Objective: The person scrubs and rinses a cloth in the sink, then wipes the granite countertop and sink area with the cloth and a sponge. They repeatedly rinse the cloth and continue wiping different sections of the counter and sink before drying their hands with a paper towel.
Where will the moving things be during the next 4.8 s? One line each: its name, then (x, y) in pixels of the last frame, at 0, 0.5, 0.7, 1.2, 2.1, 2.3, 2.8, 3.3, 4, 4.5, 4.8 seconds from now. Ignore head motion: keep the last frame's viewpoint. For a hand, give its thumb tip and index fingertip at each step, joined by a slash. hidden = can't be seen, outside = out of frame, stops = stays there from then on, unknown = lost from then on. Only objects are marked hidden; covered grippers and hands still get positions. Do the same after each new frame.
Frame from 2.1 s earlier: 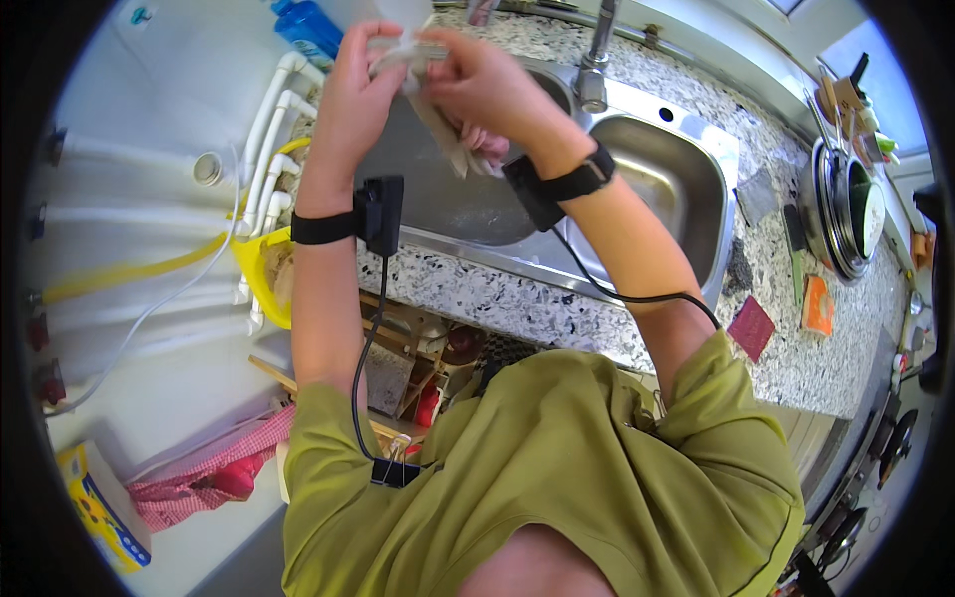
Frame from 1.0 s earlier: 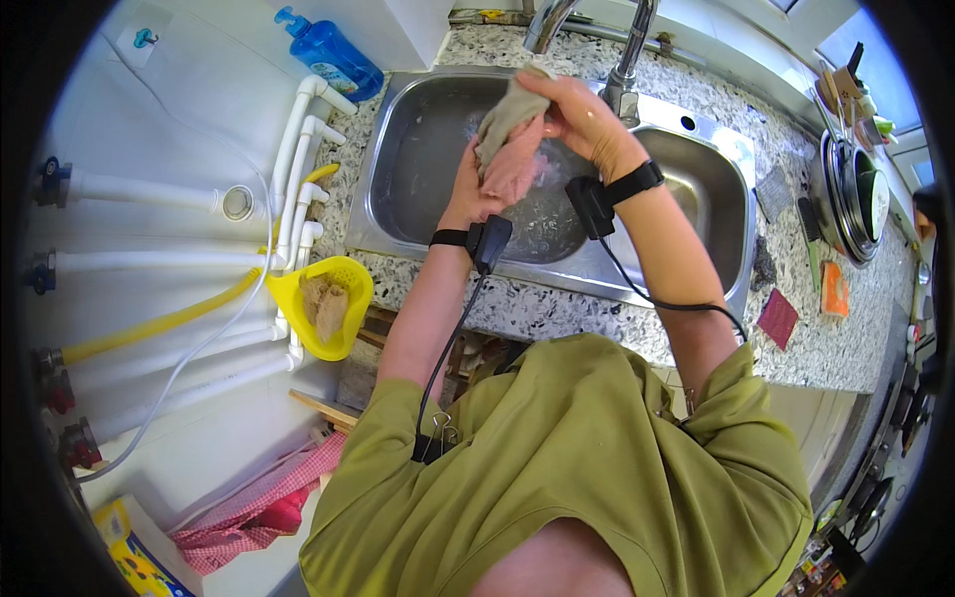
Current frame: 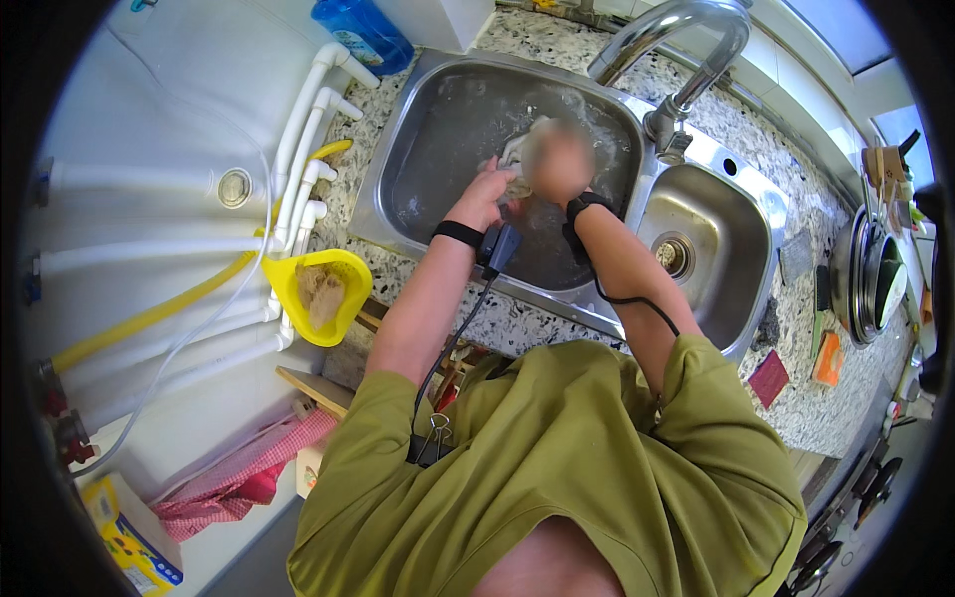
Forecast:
beige and white cloth: (521, 157) (516, 166) (516, 168) (525, 184) (526, 186) (548, 168) (534, 192) (533, 189) (530, 184) (524, 181) (520, 180)
left hand: (510, 154)/(516, 162) (505, 141)/(533, 152) (520, 158)/(535, 160) (514, 143)/(540, 159) (526, 168)/(535, 151) (524, 176)/(537, 147) (552, 175)/(558, 168) (564, 182)/(545, 148) (544, 191)/(558, 168) (549, 185)/(540, 154) (546, 189)/(534, 162)
right hand: (531, 160)/(542, 141) (504, 178)/(512, 192) (519, 158)/(534, 165) (519, 179)/(517, 168) (530, 171)/(525, 165) (569, 144)/(566, 134) (530, 143)/(541, 143) (537, 130)/(555, 129) (521, 149)/(529, 134) (531, 143)/(529, 137) (524, 149)/(525, 145)

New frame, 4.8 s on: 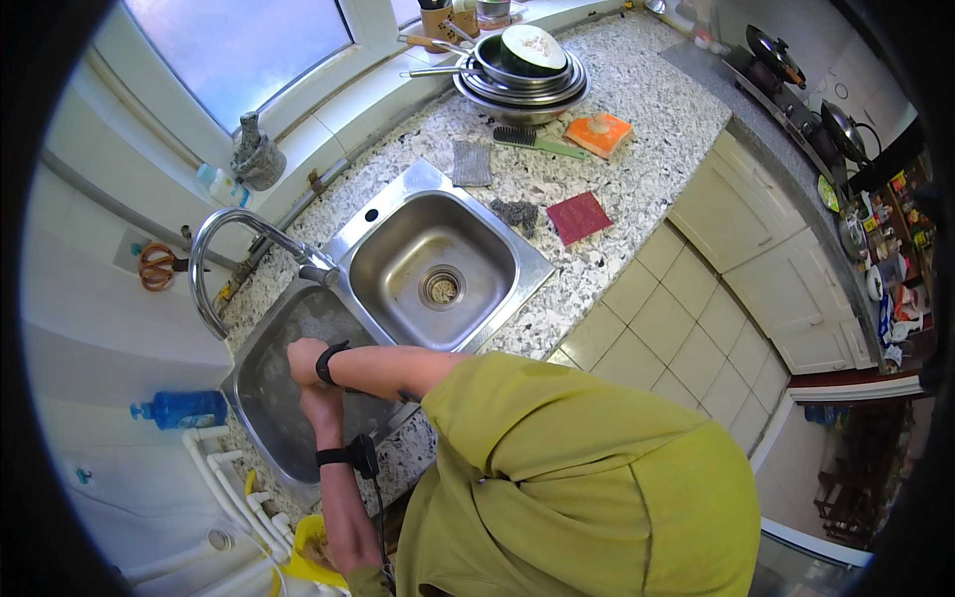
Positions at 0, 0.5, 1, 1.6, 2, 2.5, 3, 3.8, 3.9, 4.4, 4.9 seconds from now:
pink cloth: hidden hidden (284, 386) (290, 357) (293, 359) (427, 216) (558, 201) stops
beige and white cloth: (318, 387) (320, 388) (321, 383) (301, 404) (359, 401) (423, 267) (525, 186) stops
steel wool scourer: (515, 215) (515, 215) (515, 215) (515, 215) (515, 215) (530, 214) (583, 142) (200, 405) (177, 407) (164, 409) (187, 412)
left hand: (336, 371)/(318, 368) (332, 386)/(311, 375) (290, 416)/(270, 403) (277, 410)/(273, 396) (271, 380)/(272, 353) (356, 223)/(345, 204) (532, 234)/(487, 206) (175, 435)/(159, 435) (166, 433)/(148, 428) (159, 430)/(139, 399) (157, 435)/(140, 419)
right hand: (302, 371)/(302, 368) (297, 385)/(298, 374) (321, 363)/(314, 358) (288, 343)/(289, 347) (289, 369)/(297, 364) (524, 214)/(510, 202) (589, 134)/(565, 137) (193, 397)/(191, 397) (175, 402)/(175, 394) (167, 407)/(161, 402) (189, 411)/(187, 408)

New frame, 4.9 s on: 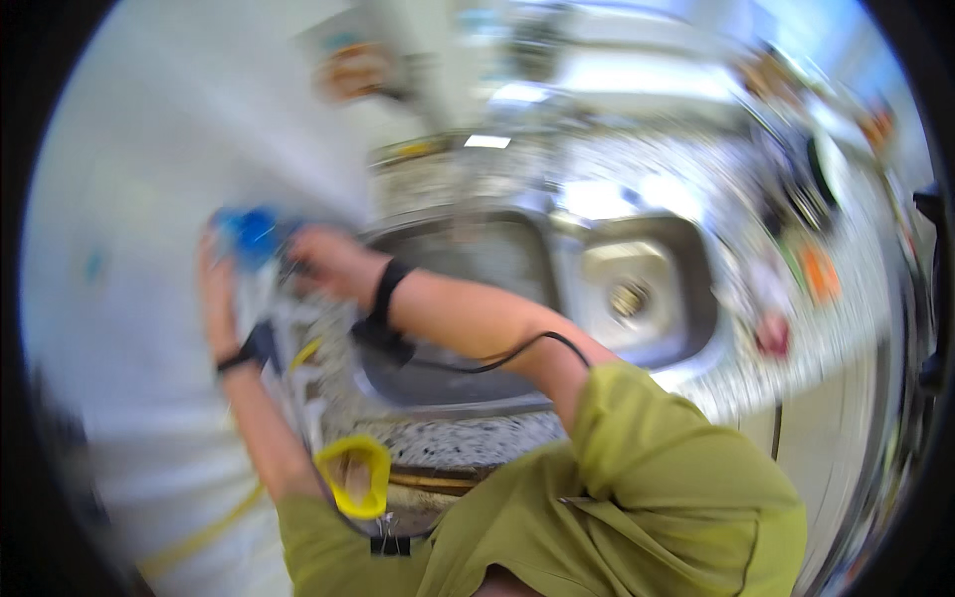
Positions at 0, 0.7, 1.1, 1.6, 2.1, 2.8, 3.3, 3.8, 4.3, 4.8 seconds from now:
steel wool scourer: (294, 257) (802, 330) (848, 323) (879, 300) (871, 246) (872, 262) (872, 287) (862, 262) (886, 295) (866, 306)
left hand: (230, 255)/(218, 224) (647, 361)/(638, 323) (772, 316)/(769, 282) (820, 284)/(819, 261) (813, 353)/(804, 336) (794, 362)/(778, 349) unknown
right hand: (293, 254)/(293, 249) (802, 330)/(795, 312) (853, 324)/(848, 314) (873, 304)/(876, 300) (871, 251)/(868, 249) (873, 275)/(874, 272) (873, 291)/(871, 289) (863, 269)/(861, 264) (876, 305)/(874, 301) (867, 322)/(865, 317)

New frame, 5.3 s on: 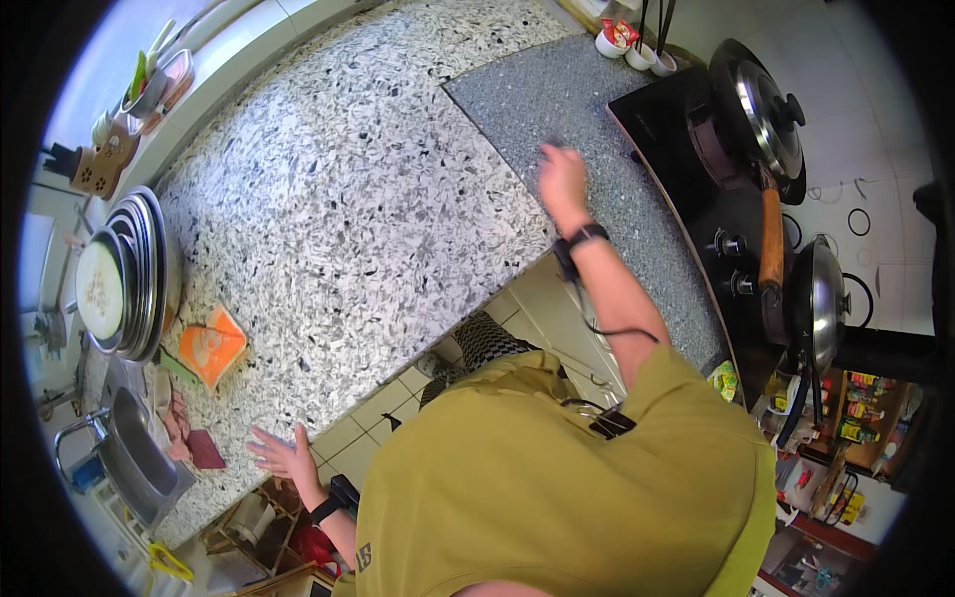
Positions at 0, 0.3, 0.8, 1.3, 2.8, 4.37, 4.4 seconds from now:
steel wool scourer: (552, 146) (563, 92) (484, 98) (534, 53) (574, 137) (640, 218) (627, 199)
left hand: (297, 427)/(251, 430) (297, 432)/(250, 434) (298, 440)/(250, 440) (300, 443)/(252, 443) (290, 434)/(241, 431) (274, 406)/(230, 408) (274, 406)/(229, 407)
right hand: (542, 155)/(536, 145) (539, 114)/(536, 110) (500, 96)/(498, 98) (506, 73)/(503, 76) (551, 144)/(585, 136) (608, 231)/(622, 219) (594, 212)/(605, 205)

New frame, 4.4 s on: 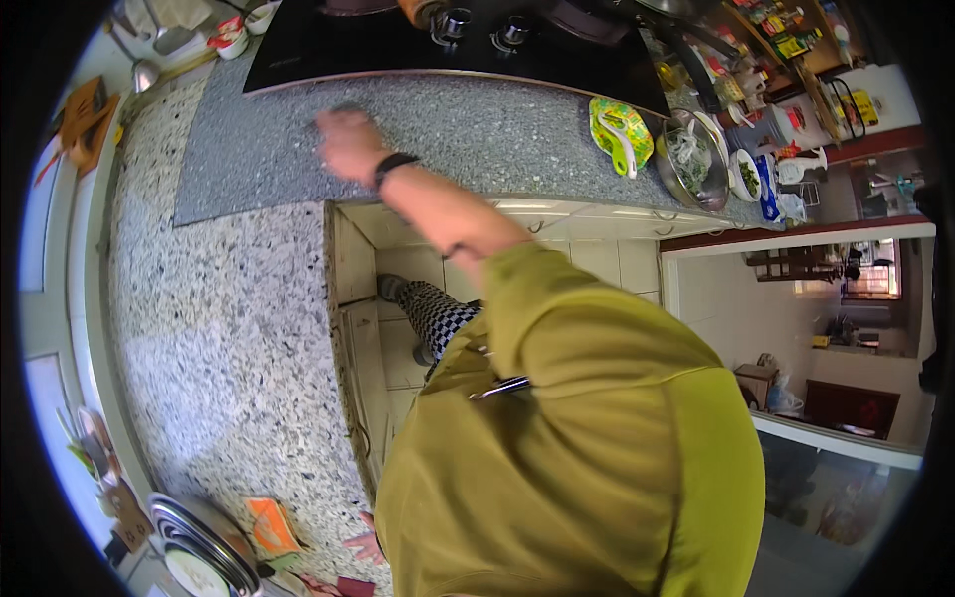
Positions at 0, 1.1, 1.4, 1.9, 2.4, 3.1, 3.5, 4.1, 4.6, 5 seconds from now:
steel wool scourer: (340, 113) (195, 90) (210, 92) (174, 97) (157, 104) (133, 298) (157, 310) (146, 340) (161, 336) (219, 427)
left hand: (359, 512)/(343, 545) (415, 512)/(382, 541) (424, 513)/(397, 548) (428, 516)/(400, 553) (415, 512)/(393, 553) (401, 497)/(377, 542) (388, 493)/(366, 539) (379, 492)/(360, 539) stops
right hand: (331, 153)/(334, 137) (187, 124)/(197, 94) (199, 115)/(213, 86) (174, 112)/(184, 88) (161, 105)/(160, 101) (141, 310)/(143, 317) (167, 317)/(165, 323) (166, 332)/(165, 338) (166, 326)/(162, 343) (210, 410)/(216, 417)

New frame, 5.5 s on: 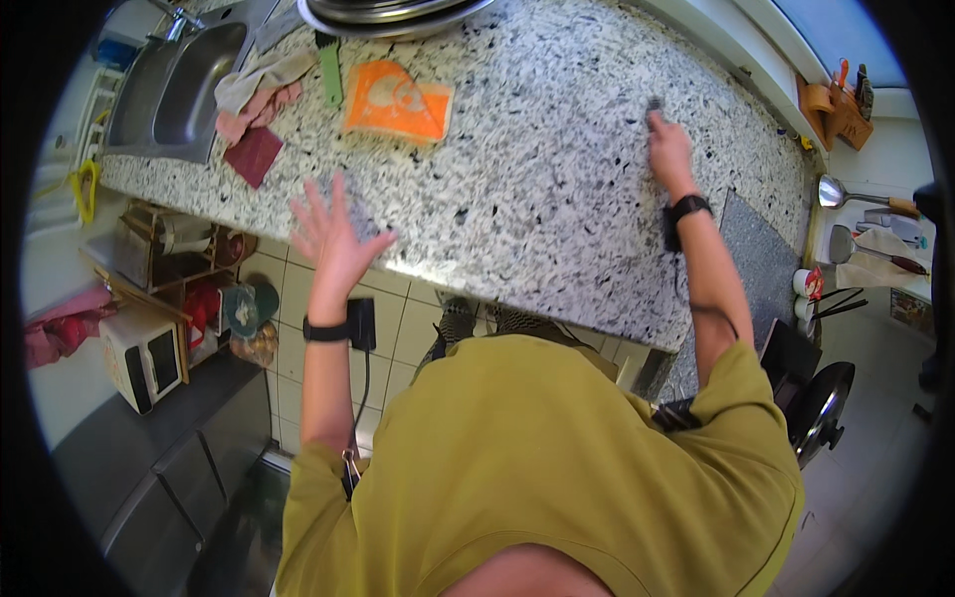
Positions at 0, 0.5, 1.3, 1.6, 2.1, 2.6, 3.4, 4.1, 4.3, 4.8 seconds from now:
steel wool scourer: (654, 107) (584, 103) (539, 258) (522, 272) (567, 314) (638, 331) (355, 235) (357, 247) (475, 282) (404, 241)
orange plastic packet: (398, 103) (331, 169) (310, 184) (311, 182) (311, 180) (328, 182) (403, 172) stops
left hand: (392, 234)/(344, 172) (342, 194)/(341, 163) (331, 215)/(315, 176) (331, 214)/(314, 174) (328, 213)/(314, 173) (325, 203)/(326, 178) (373, 423)/(358, 409) (392, 440)/(379, 431) (391, 440)/(378, 431) (392, 448)/(381, 439)
right hand: (631, 131)/(623, 115) (563, 130)/(564, 131) (544, 295)/(535, 269) (532, 305)/(521, 287) (571, 334)/(563, 328) (634, 344)/(625, 338) (384, 249)/(374, 246) (395, 258)/(373, 261) (461, 281)/(447, 280) (440, 259)/(435, 257)

